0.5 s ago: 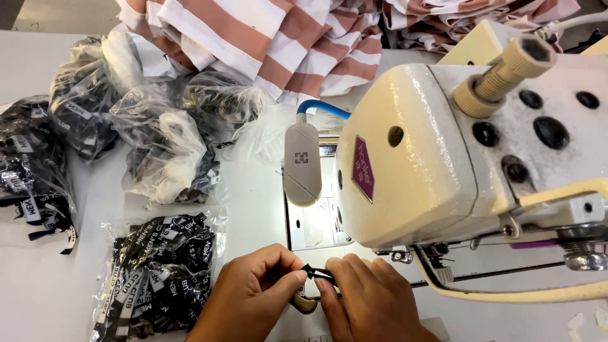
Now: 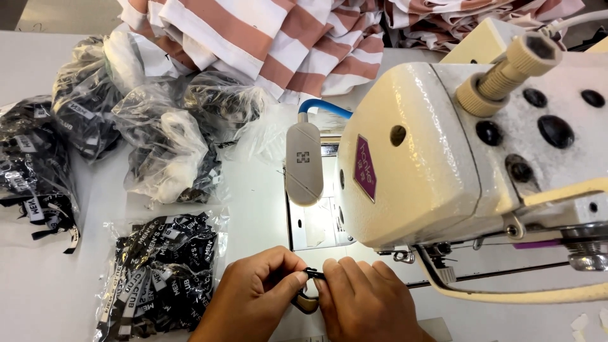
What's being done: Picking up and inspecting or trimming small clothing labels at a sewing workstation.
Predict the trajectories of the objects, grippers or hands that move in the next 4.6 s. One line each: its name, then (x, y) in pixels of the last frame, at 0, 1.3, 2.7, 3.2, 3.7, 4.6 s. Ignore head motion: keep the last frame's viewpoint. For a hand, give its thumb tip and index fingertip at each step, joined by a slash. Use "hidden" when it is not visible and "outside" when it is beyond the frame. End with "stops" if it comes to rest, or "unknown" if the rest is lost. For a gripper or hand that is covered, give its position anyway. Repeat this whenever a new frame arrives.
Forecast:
small black clothing label: (310, 272) (307, 271) (340, 317) (336, 303) (317, 287) (318, 258)
black thread snips: (320, 276) (320, 275) (365, 332) (370, 304) (347, 285) (343, 264)
left hand: (301, 276)/(306, 285) (299, 276)/(304, 280) (338, 319)/(343, 324) (342, 312)/(331, 314) (315, 288)/(318, 286) (311, 262)/(315, 269)
right hand: (320, 281)/(329, 271) (320, 278)/(333, 281) (370, 338)/(375, 332) (343, 301)/(350, 312) (331, 282)/(332, 296) (329, 271)/(336, 263)

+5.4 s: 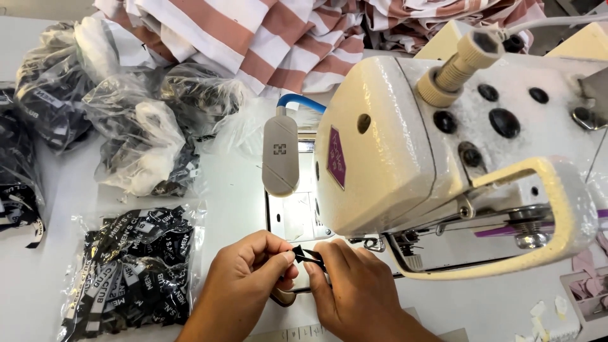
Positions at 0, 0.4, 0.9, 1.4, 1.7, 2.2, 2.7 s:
small black clothing label: (297, 253) (296, 252) (296, 255) (297, 255) (295, 254) (302, 270) (295, 255)
left hand: (291, 255)/(292, 264) (291, 254)/(290, 265) (291, 258)/(292, 266) (292, 258)/(292, 267) (288, 257)/(291, 266) (290, 273)/(296, 280) (285, 259)/(290, 270)
right hand: (312, 266)/(319, 259) (310, 265)/(319, 263) (307, 267)/(321, 275) (308, 267)/(323, 278) (313, 268)/(323, 272) (307, 264)/(314, 277) (310, 268)/(318, 267)

